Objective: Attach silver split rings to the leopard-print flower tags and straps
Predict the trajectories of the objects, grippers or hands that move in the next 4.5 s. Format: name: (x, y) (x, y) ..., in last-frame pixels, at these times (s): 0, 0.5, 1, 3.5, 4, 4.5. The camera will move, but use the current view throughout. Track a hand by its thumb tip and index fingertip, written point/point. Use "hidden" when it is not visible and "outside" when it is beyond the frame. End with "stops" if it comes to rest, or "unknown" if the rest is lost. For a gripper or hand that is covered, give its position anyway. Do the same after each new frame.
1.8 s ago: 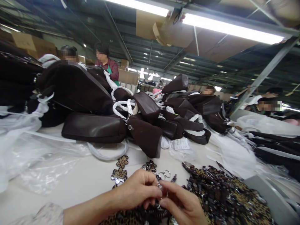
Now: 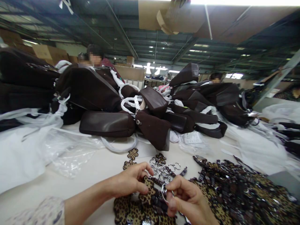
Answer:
silver split ring: (166, 193) (167, 194) (158, 203) hidden hidden (187, 175)
leopard-print flower tag: (147, 189) hidden hidden hidden hidden (179, 190)
dark brown braided strap: hidden (151, 194) (153, 189) (168, 182) (173, 189) hidden
left hand: (147, 198)/(154, 180) (138, 198)/(151, 189) (145, 196)/(156, 183) (170, 180)/(169, 167) (175, 188)/(182, 175) (170, 182)/(181, 168)
right hand: (165, 203)/(169, 195) (165, 205)/(169, 195) (157, 213)/(160, 201) unknown

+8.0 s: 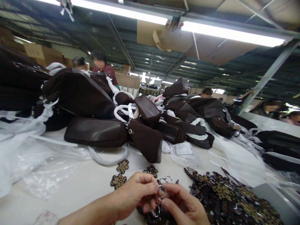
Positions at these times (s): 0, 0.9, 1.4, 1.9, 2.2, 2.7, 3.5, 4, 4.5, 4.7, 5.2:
silver split ring: (161, 193) (161, 190) (167, 182) (166, 184) (165, 186) (166, 188) (164, 188) (166, 187) (165, 190) (168, 190) (165, 190)
leopard-print flower tag: hidden hidden hidden hidden hidden hidden outside (141, 207) (148, 194) (151, 198) (150, 199)
left hand: (163, 185)/(159, 194) (161, 200)/(161, 214) (147, 181)/(152, 184) (143, 214)/outside outside outside outside (146, 205)/(148, 193) (155, 197)/(155, 195) (160, 198)/(156, 193) (162, 198)/(154, 188)

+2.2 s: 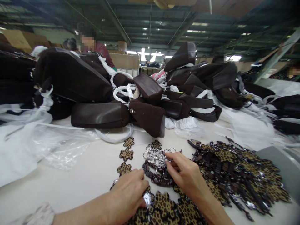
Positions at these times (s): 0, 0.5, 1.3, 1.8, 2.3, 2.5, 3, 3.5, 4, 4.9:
silver split ring: (168, 154) (168, 156) (166, 156) (169, 155) (167, 158) (170, 157) (168, 157) (167, 157) (166, 159) (183, 160)
leopard-print flower tag: hidden hidden (143, 199) (146, 171) (151, 162) (154, 164) (154, 165) (156, 163) (157, 166) (181, 170)
left hand: (144, 203)/(147, 196) outside/(145, 202) (138, 205)/(139, 192) (150, 170)/(151, 161) (158, 163)/(158, 162) (162, 164)/(159, 160) (165, 164)/(157, 157) (164, 164)/(163, 164) (163, 163)/(162, 165) (152, 148)/(160, 149)
right hand: (169, 161)/(164, 157) (169, 161)/(164, 157) (168, 164)/(162, 160) (171, 161)/(166, 159) (168, 160)/(164, 158) (171, 160)/(166, 157) (169, 161)/(165, 157) (170, 163)/(164, 158) (166, 164)/(162, 160) (182, 163)/(182, 160)

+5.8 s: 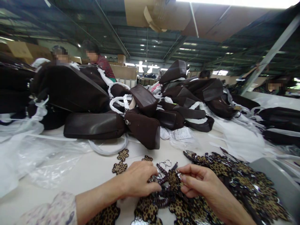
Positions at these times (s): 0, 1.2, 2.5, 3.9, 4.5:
silver split ring: (179, 176) (170, 172) hidden hidden hidden
dark brown braided strap: (162, 176) (167, 192) hidden hidden hidden
left hand: (156, 182)/(158, 181) (169, 179)/(167, 187) (144, 167)/(149, 171) (157, 172)/(154, 182) (158, 175)/(154, 180)
right hand: (177, 178)/(176, 174) (166, 172)/(167, 171) (169, 180)/(168, 178) (159, 184)/(156, 182) (161, 177)/(160, 181)

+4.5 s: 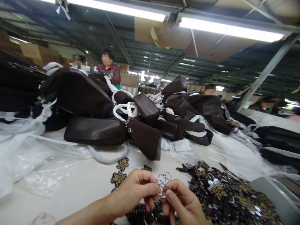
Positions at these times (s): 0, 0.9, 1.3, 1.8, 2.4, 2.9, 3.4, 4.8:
silver split ring: (162, 191) (161, 191) (161, 192) (159, 191) (161, 197) (182, 191) (185, 191) (158, 216)
right hand: (165, 190)/(163, 195) (158, 199)/(154, 185) (158, 198)/(155, 181) (161, 190)/(156, 193) (164, 209)/(162, 204) (182, 194)/(183, 189) (183, 196)/(185, 188) outside/(156, 211)

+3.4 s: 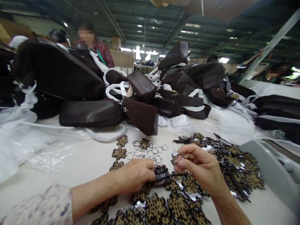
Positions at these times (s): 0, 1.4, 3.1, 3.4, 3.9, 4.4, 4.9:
silver split ring: (178, 157) (154, 178) hidden hidden (164, 162) (233, 135) (213, 144)
leopard-print flower tag: hidden (138, 170) hidden hidden hidden (220, 156) hidden
dark brown braided strap: hidden hidden (145, 162) (149, 150) (153, 156) (210, 141) hidden
left hand: (150, 182)/(153, 188) (138, 174)/(145, 170) (146, 162)/(146, 159) (150, 158)/(153, 152) (152, 162)/(161, 161) (148, 154)/(156, 148) (134, 163)/(140, 166)
right hand: (176, 161)/(178, 154) (151, 185)/(152, 175) unknown

